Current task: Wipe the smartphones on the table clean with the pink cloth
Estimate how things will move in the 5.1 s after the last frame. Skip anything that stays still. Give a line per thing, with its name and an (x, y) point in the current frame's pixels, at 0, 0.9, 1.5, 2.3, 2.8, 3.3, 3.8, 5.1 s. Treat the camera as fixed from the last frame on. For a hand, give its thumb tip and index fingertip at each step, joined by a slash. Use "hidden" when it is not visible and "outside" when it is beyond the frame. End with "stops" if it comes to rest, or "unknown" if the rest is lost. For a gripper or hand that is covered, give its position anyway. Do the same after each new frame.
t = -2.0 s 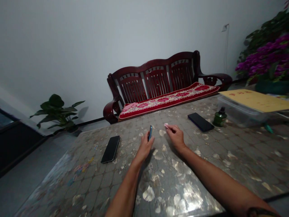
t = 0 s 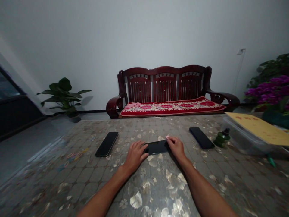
small pink cloth: (168, 138) (161, 141) (156, 142) (158, 141) (148, 143) (145, 143) (146, 143) (167, 142)
left hand: (149, 153)/(149, 146) (146, 155)/(149, 153) (147, 154)/(149, 154) (147, 153)/(150, 154) (148, 154)/(150, 154) (148, 154)/(150, 156) (147, 154)/(150, 154) (147, 154)/(150, 153)
right hand: (167, 138)/(166, 138) (163, 143)/(161, 144) (157, 144)/(156, 145) (159, 143)/(158, 145) (150, 145)/(148, 146) (146, 145)/(145, 147) (147, 145)/(145, 146) (170, 144)/(166, 145)

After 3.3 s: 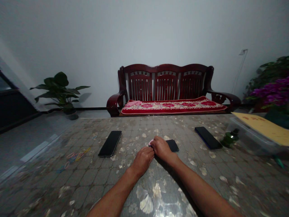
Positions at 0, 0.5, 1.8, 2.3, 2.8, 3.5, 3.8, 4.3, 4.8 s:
small pink cloth: (151, 143) (152, 143) (174, 142) (175, 144) (172, 143) (166, 133) (162, 133) (166, 138) (166, 139)
left hand: (155, 154)/(156, 156) (154, 155)/(157, 155) (153, 155)/(156, 153) (154, 154)/(156, 153) (153, 156)/(156, 152) (163, 160)/(166, 158) (160, 162)/(162, 160) (163, 163)/(165, 161) (163, 162)/(165, 160)
right hand: (152, 145)/(150, 147) (153, 145)/(151, 146) (176, 144)/(173, 145) (178, 147)/(174, 148) (175, 145)/(171, 146) (167, 135)/(164, 134) (163, 136)/(160, 135) (169, 140)/(165, 142) (169, 141)/(166, 144)

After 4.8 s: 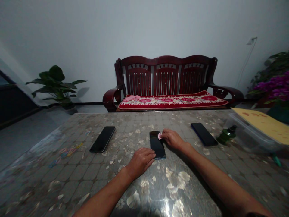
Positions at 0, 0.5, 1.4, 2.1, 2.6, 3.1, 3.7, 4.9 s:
small pink cloth: (160, 136) (161, 140) (160, 144) (159, 136) (157, 134) (155, 131) (152, 133) (152, 140)
right hand: (163, 137)/(159, 140) (163, 140)/(160, 143) (162, 145)/(160, 148) (162, 138)/(158, 139) (160, 136)/(156, 137) (157, 133)/(155, 133) (154, 135)/(150, 136) (155, 141)/(151, 143)

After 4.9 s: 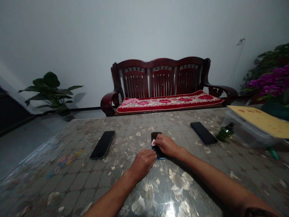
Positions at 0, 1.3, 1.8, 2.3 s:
small pink cloth: (154, 142) (157, 135) (156, 139) (158, 147)
right hand: (156, 143)/(152, 145) (160, 137)/(156, 138) (160, 140)/(156, 142) (162, 149)/(158, 151)

